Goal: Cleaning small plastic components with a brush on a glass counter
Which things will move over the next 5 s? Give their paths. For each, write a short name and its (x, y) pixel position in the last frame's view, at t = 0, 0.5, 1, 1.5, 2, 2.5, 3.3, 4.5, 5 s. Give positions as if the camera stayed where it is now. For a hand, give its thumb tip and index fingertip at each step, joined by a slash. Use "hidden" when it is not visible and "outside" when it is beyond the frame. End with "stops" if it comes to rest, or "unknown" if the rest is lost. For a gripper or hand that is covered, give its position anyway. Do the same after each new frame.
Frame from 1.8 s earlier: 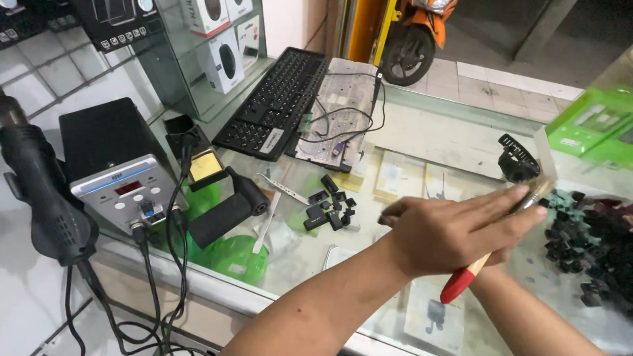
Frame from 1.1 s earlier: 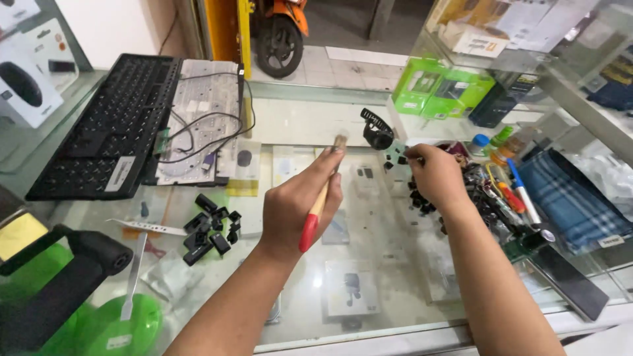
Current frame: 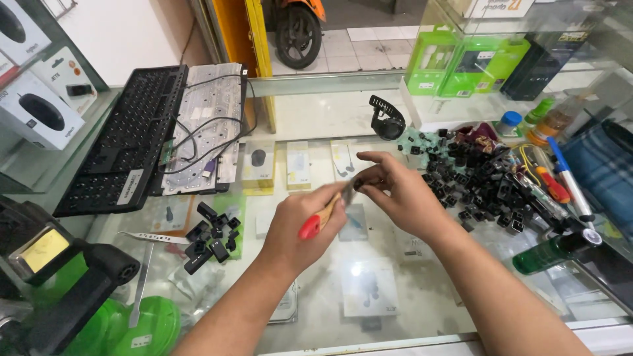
wooden brush with red handle tip: (329, 208) (333, 214) (328, 211) (321, 210) (332, 213) (316, 206) (332, 221) (313, 202) (302, 197)
left hand: (346, 205)/(352, 190) (346, 211)/(354, 201) (341, 204)/(351, 191) (333, 198)/(341, 176) (345, 207)/(354, 185) (325, 194)/(335, 180) (348, 206)/(356, 183) (328, 192)/(338, 173) (319, 185)/(330, 169)
right hand: (367, 188)/(359, 154) (368, 184)/(363, 159) (366, 181)/(361, 169) (360, 184)/(353, 166) (365, 184)/(360, 171) (363, 183)/(363, 167) (360, 181)/(358, 168) (366, 175)/(355, 167) (363, 192)/(370, 135)

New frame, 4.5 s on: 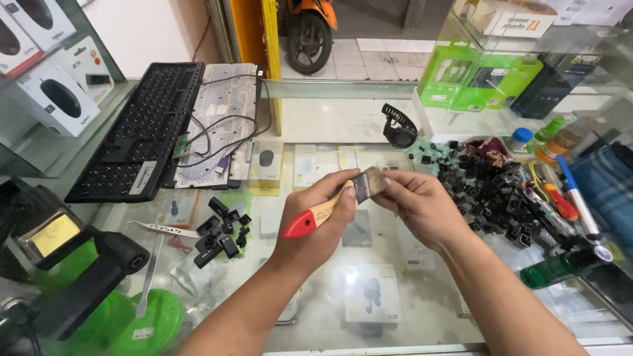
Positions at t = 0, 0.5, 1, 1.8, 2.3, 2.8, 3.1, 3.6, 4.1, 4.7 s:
wooden brush with red handle tip: (332, 203) (321, 197) (331, 209) (342, 236) (321, 201) (320, 202) (309, 197) (327, 207) (327, 202) (340, 212)
small black keycap: hidden (373, 190) (318, 203) (236, 223) hidden hidden hidden hidden hidden hidden
left hand: (348, 193)/(358, 176) (340, 186)/(349, 172) (353, 200)/(366, 187) (356, 218)/(355, 187) (329, 183)/(329, 154) (335, 184)/(343, 161) (323, 179)/(330, 158) (340, 195)/(353, 180) (338, 195)/(350, 186) (351, 207)/(366, 196)
right hand: (381, 180)/(370, 172) (378, 197)/(387, 142) (378, 206)/(394, 135) (253, 227)/(244, 218) (416, 163)/(411, 150) (435, 189)/(440, 182) (444, 171)/(445, 167) (382, 185)/(369, 177) (381, 193)/(374, 173) (384, 192)/(377, 170)

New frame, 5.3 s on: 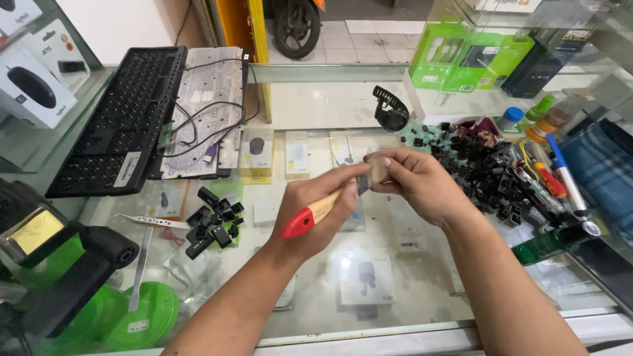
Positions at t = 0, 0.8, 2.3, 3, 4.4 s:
wooden brush with red handle tip: (334, 200) (338, 202) (330, 194) (329, 191) (244, 160)
left hand: (353, 187)/(369, 173) (354, 197)/(370, 186) (345, 186)/(359, 174) (345, 184)/(359, 173) (251, 138)/(251, 115)
right hand: (385, 160)/(369, 157) (380, 172)/(368, 177) (378, 174)/(371, 162) (374, 173)/(366, 162) (255, 209)/(253, 200)

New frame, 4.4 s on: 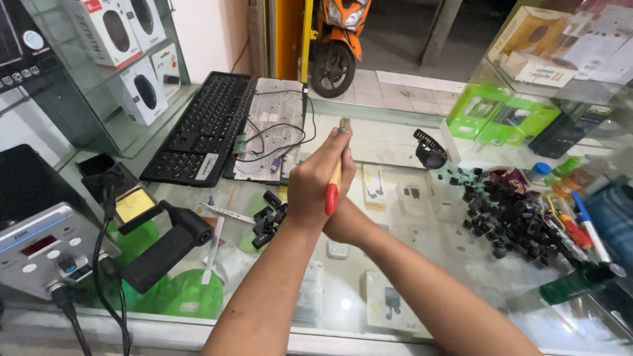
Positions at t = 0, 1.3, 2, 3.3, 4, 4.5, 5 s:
wooden brush with red handle tip: (337, 167) (382, 198) (385, 203) (381, 198) (370, 191) (374, 193) (389, 207)
left hand: (347, 151)/(350, 134) (398, 191)/(404, 177) (405, 194)/(414, 186) (397, 191)/(405, 182) (385, 182)/(393, 172) (389, 184)/(397, 176) (411, 205)/(420, 195)
right hand: (311, 216)/(309, 209) (491, 193)/(493, 189) (426, 205)/(415, 202) (425, 204)/(411, 200) (426, 202)/(413, 189) (428, 201)/(416, 199) (429, 205)/(416, 207)

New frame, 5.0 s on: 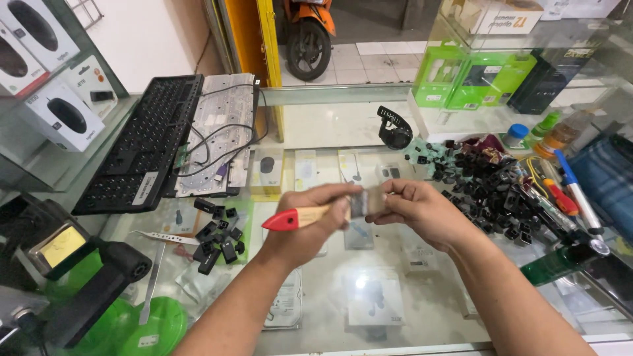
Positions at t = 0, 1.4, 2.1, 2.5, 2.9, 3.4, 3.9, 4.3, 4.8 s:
wooden brush with red handle tip: (322, 212) (327, 204) (315, 202) (317, 201) (311, 199) (323, 213) (329, 222) (336, 215) (332, 237)
small black keycap: (381, 203) (380, 196) (378, 192) (379, 191) (379, 187) (379, 207) hidden hidden hidden
left hand: (345, 206)/(358, 192) (343, 198)/(353, 186) (334, 191)/(345, 176) (332, 189)/(343, 177) (329, 183)/(339, 169) (343, 200)/(359, 193) (354, 215)/(369, 208) (341, 213)/(362, 204) (339, 217)/(351, 199)
right hand: (381, 197)/(369, 200) (384, 192)/(375, 189) (384, 189)/(376, 193) (385, 188)/(378, 184) (386, 190)/(375, 175) (385, 211)/(373, 176) (383, 215)/(373, 176) (384, 223)/(374, 175) (329, 202)/(317, 193)

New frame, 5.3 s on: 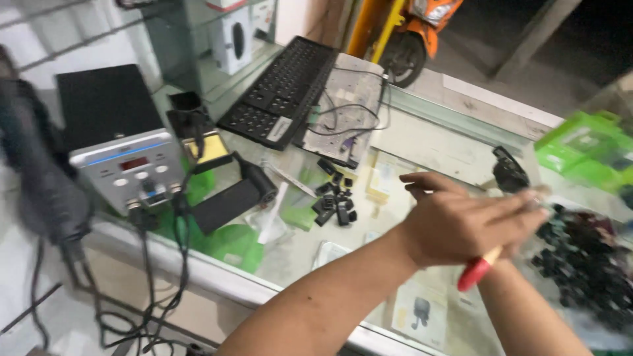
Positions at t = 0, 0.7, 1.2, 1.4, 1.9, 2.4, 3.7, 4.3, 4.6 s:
wooden brush with red handle tip: (500, 244) (487, 226) (504, 223) (481, 212) (482, 220) (489, 222) (496, 231) (490, 230) (492, 224)
small black keycap: hidden hidden (522, 225) (507, 230) (499, 229) (504, 225) (515, 218) (511, 221) (513, 226)
left hand: (524, 228)/(540, 215) (504, 217)/(522, 209) (532, 234)/(538, 212) (502, 212)/(517, 202) (502, 214)/(517, 204) (512, 221)/(523, 210) (517, 230)/(529, 220) (519, 228)/(526, 222) (518, 223)/(527, 217)
right hand: (409, 194)/(405, 176) (555, 240)/(558, 232) (527, 223)/(512, 208) (514, 232)/(496, 224) (508, 231)/(490, 222) (514, 225)/(500, 214) (514, 226)/(517, 208) (515, 226)/(516, 213) (518, 229)/(518, 222)

